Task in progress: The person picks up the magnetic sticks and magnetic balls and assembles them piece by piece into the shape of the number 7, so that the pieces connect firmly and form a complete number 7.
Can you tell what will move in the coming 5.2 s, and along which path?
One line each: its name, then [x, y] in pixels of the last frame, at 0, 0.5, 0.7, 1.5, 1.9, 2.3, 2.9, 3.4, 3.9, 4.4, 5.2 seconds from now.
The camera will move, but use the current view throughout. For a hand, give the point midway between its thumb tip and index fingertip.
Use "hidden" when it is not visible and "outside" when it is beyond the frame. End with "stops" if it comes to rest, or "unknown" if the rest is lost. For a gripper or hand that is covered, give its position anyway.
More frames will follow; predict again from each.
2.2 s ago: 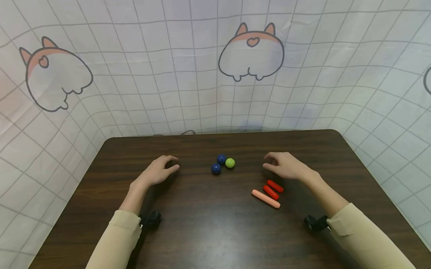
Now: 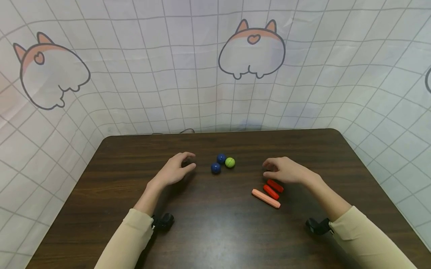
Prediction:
short red magnetic stick: [275, 186] [275, 186] [275, 186] [275, 185] [276, 185] [275, 185] [275, 185] [276, 184] [276, 181] [273, 174] [264, 169]
left hand: [196, 159] [200, 159] [202, 159] [210, 158] [211, 158] [214, 159] [216, 163] [216, 164] [216, 166] stops
right hand: [261, 169] [264, 173] [265, 176] [266, 181] [266, 181] [267, 181] [269, 182] [272, 183] [272, 181] [269, 173] [259, 169]

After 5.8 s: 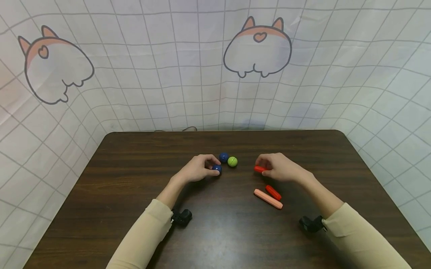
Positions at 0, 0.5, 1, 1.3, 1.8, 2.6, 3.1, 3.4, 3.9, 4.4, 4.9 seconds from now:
short red magnetic stick: [261, 170] [256, 170] [250, 172] [247, 172] [243, 174] [238, 175] [235, 176] [233, 176] [231, 176] stops
right hand: [257, 169] [253, 170] [247, 171] [243, 172] [239, 173] [234, 173] [232, 174] [230, 174] [228, 174] stops

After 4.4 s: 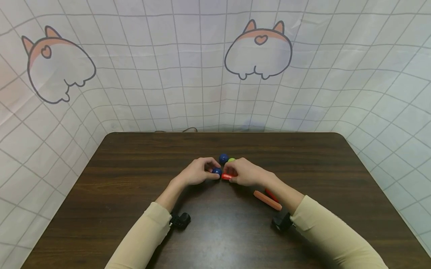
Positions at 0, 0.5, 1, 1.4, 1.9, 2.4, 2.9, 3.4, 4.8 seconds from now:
right hand: [226, 176] [226, 175] [227, 174] [227, 173] [227, 173] [230, 173] [232, 173] [234, 173] [243, 171]

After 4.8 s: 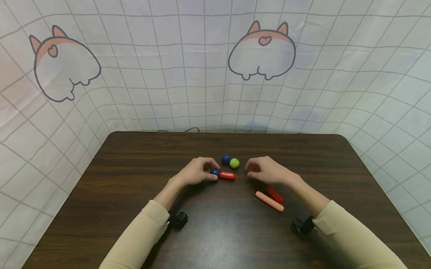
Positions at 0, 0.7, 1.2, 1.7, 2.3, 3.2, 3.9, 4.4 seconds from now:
lime green magnetic ball: [234, 163] [234, 163] [234, 163] [235, 164] [239, 167] stops
right hand: [245, 171] [237, 164] [232, 162] [233, 164] [238, 165] stops

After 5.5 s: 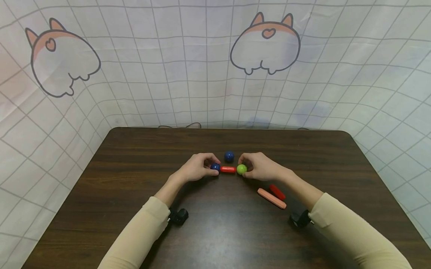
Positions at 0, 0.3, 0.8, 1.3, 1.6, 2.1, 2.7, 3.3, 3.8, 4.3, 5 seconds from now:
right hand: [239, 169] [239, 170] [239, 169] [238, 167] [238, 167] [243, 165] [250, 167] [259, 169] [265, 172] [268, 175] [272, 187]

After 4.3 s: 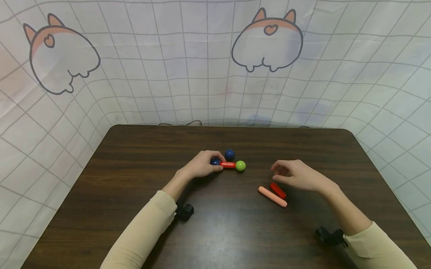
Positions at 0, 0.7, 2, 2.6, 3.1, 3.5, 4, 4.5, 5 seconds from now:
short red magnetic stick: [278, 191] [278, 190] [276, 182] [273, 180] [269, 180] [264, 181] [260, 182] [255, 183] [250, 184]
right hand: [269, 174] [272, 186] [273, 181] [270, 180] [265, 179] [261, 180] [257, 182] [253, 182] [246, 184]

